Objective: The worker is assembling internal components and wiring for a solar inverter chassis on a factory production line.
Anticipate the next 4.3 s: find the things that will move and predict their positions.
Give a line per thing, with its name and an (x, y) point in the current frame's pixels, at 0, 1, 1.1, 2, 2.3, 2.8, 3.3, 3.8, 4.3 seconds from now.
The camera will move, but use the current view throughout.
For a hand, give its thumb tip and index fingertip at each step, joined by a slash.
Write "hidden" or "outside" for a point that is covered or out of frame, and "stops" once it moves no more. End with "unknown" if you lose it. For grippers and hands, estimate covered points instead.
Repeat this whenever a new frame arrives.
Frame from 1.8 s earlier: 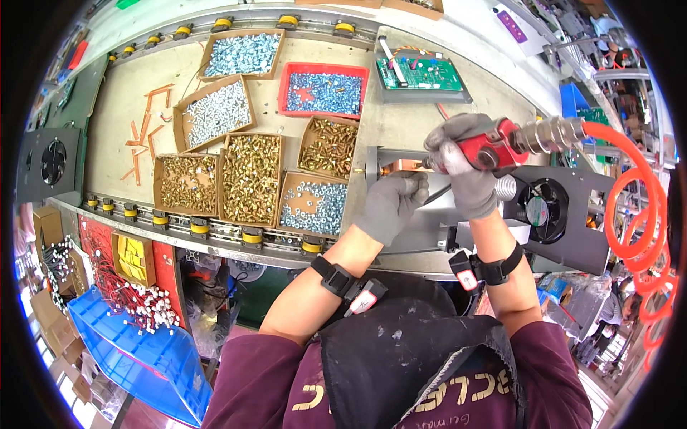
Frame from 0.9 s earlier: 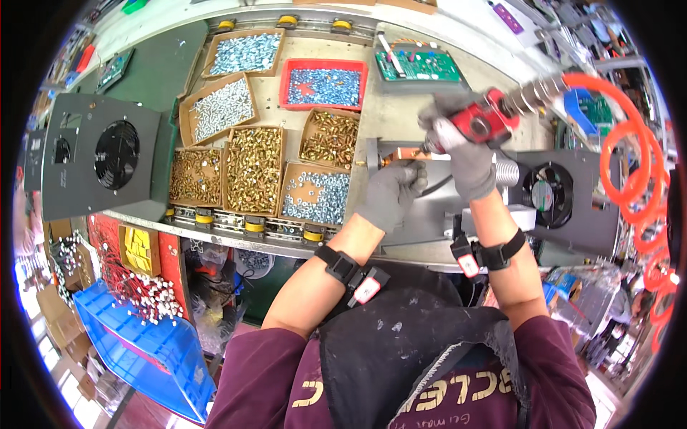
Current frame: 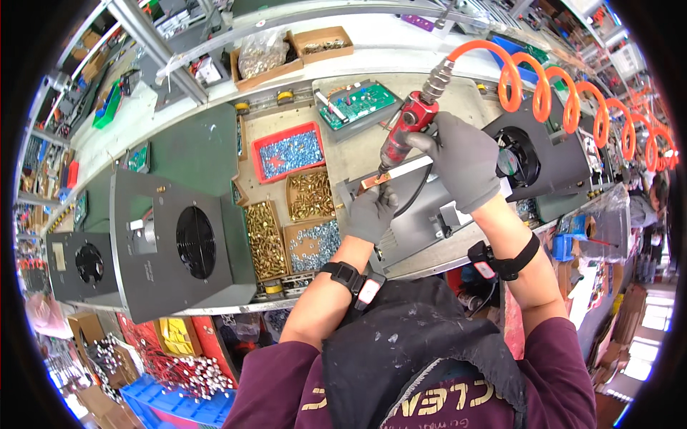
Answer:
red pneumatic screwdriver: (410, 124) (406, 137) (404, 138) (416, 161) (412, 156) (400, 118) (412, 142) (404, 134) (529, 229)
dark gray inverter chassis with fan: (462, 198) (462, 198) (462, 198) (462, 198) (462, 198) (462, 198) (462, 198) (462, 198) (480, 185)
left hand: (374, 187)/(381, 180) (378, 185)/(384, 181) (379, 184)/(385, 181) (378, 189)/(381, 184) (377, 189)/(378, 183) (377, 189)/(380, 186) (378, 192)/(384, 188) (381, 204)/(386, 196) (334, 208)/(335, 197)
right hand: (410, 141)/(434, 131) (383, 152)/(377, 132) (381, 153)/(377, 134) (416, 182)/(429, 166) (425, 163)/(442, 173) (402, 125)/(386, 93) (380, 162)/(379, 147) (377, 146)/(375, 140) (503, 226)/(513, 201)

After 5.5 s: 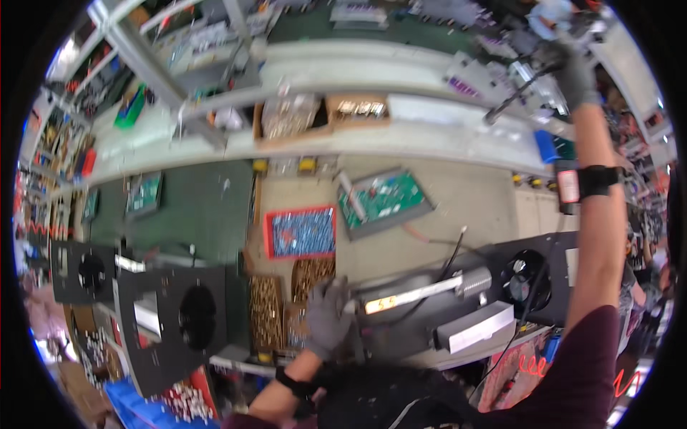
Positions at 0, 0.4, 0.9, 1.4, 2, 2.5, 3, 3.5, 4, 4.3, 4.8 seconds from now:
silver pneumatic wrench with long socket: (553, 59) (524, 157) (469, 255) (469, 258) (462, 258) (460, 251) hidden (510, 3) stops
dark gray inverter chassis with fan: (456, 300) (412, 279) (415, 263) (425, 265) (426, 268) (442, 312) (472, 326) (471, 337) (523, 360) (548, 312) (540, 305)
left hand: (359, 303)/(347, 277) (378, 324)/(355, 276) (385, 313)/(360, 281) (382, 310)/(362, 284) (382, 309)/(362, 288) (374, 312)/(368, 282) (369, 302)/(364, 287) (365, 310)/(335, 279) (386, 291)/(372, 256) (479, 216)/(485, 185) (442, 282)/(449, 268)

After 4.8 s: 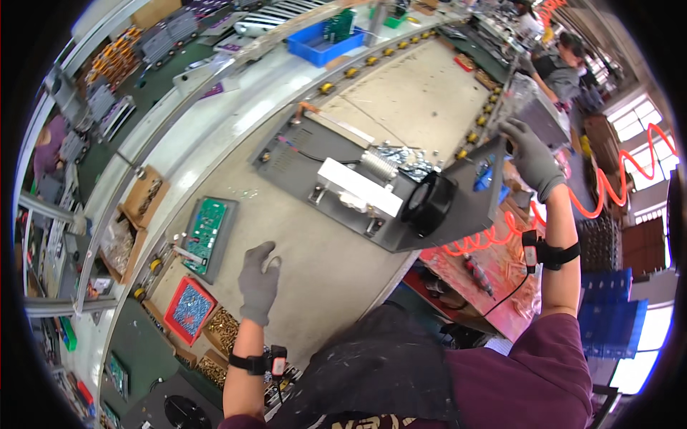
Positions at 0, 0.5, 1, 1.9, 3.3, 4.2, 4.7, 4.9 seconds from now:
dark gray inverter chassis with fan: (381, 193) (352, 215) (342, 281) (313, 355) hidden hidden hidden hidden
left hand: (278, 260)/(272, 245) (362, 291)/(350, 261) (351, 363)/(341, 349) (322, 388)/(296, 372) outside outside unknown
right hand: (511, 148)/(497, 119) (428, 250)/(412, 233) (423, 161)/(408, 160) (351, 236)/(345, 229) (358, 387)/(350, 382) outside outside outside

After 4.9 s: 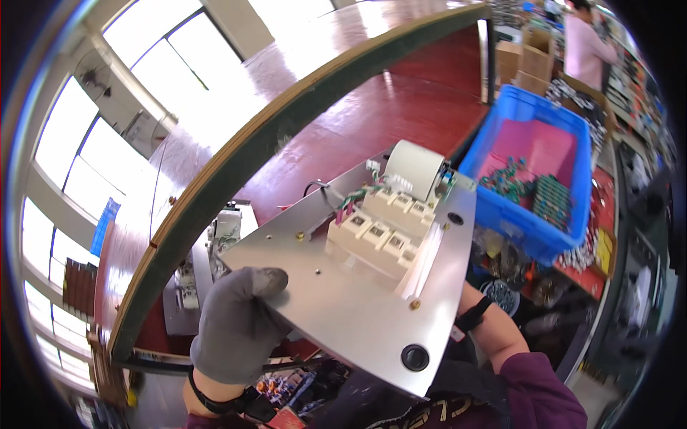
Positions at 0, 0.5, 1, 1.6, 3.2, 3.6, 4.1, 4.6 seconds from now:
silver mounting plate with electronic modules: (365, 257) (546, 373) hidden hidden hidden hidden hidden hidden
green conveyor pallet carrying a chassis: (639, 347) (639, 347) (639, 347) (639, 347) (639, 347) (635, 336) (652, 288) (652, 288)
left hand: (263, 279)/(290, 253) (480, 370)/(508, 362) unknown
right hand: (433, 259)/(435, 248) (589, 366)/(591, 352) unknown

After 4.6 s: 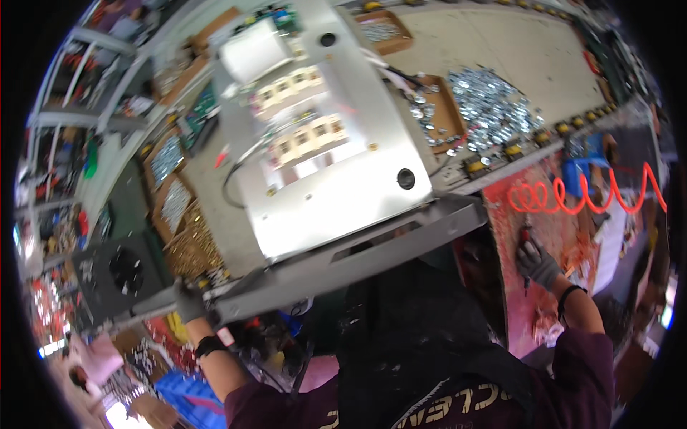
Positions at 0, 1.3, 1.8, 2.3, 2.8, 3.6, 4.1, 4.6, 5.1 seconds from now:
red pneumatic screwdriver: (527, 245) (326, 353) (321, 342) (324, 321) (324, 320) (376, 339) (402, 333) (426, 299) (446, 279)
dark gray inverter chassis with fan: (354, 257) (354, 257) (354, 257) (354, 257) (354, 257) (354, 257) (354, 257) (354, 257) (359, 208)
silver mounting plate with electronic modules: (317, 134) (317, 134) (317, 134) (291, 84) (305, 86) (295, 53) stops
left hand: (181, 277)/(184, 275) (275, 297)/(284, 298) (267, 256)/(287, 254) (279, 218)/(280, 226) (280, 221)/(289, 228) (349, 262)/(358, 267) (387, 264)/(386, 268) (415, 213)/(427, 222) (391, 166)/(399, 131)
right hand: (528, 268)/(519, 260) (316, 373)/(331, 338) (307, 365)/(320, 326) (298, 346)/(333, 302) (302, 340)/(330, 307) (349, 362)/(382, 322) (382, 359)/(405, 317) (406, 326)/(426, 282) (431, 306)/(446, 260)

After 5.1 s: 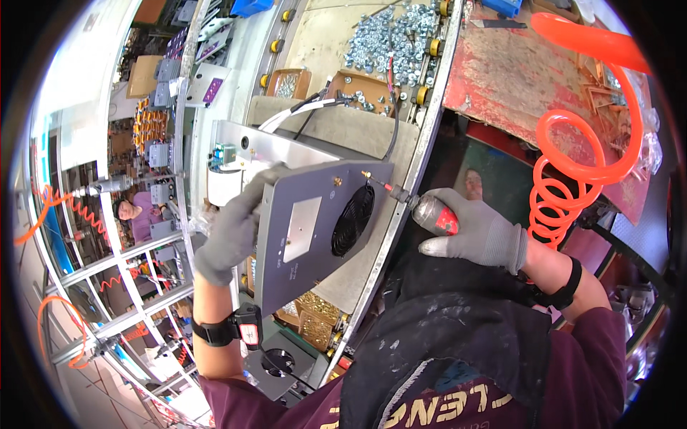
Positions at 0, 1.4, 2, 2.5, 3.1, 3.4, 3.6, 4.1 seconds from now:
red pneumatic screwdriver: (435, 216) (424, 205) (423, 203) (481, 141) hidden hidden hidden hidden
dark gray inverter chassis with fan: (322, 225) (323, 232) (323, 232) (323, 232) (323, 232) (319, 246) (321, 185) (281, 26)
silver mounting plate with electronic modules: (247, 161) (248, 164) (253, 168) (275, 187) (275, 187) (275, 176) (271, 156) (326, 104)
left hand: (271, 209)/(277, 180) (312, 190)/(325, 158) (325, 177)/(335, 153) (255, 184)/(243, 160) (237, 215)/(229, 210) (223, 172)/(219, 170) (232, 186)/(234, 185) (305, 211)/(322, 215)
right hand: (426, 250)/(432, 198) (416, 236)/(425, 191) (418, 237)/(424, 185) (481, 163)/(477, 125) (322, 245)/(295, 213) (303, 283)/(293, 278) (324, 202)/(289, 170) outside

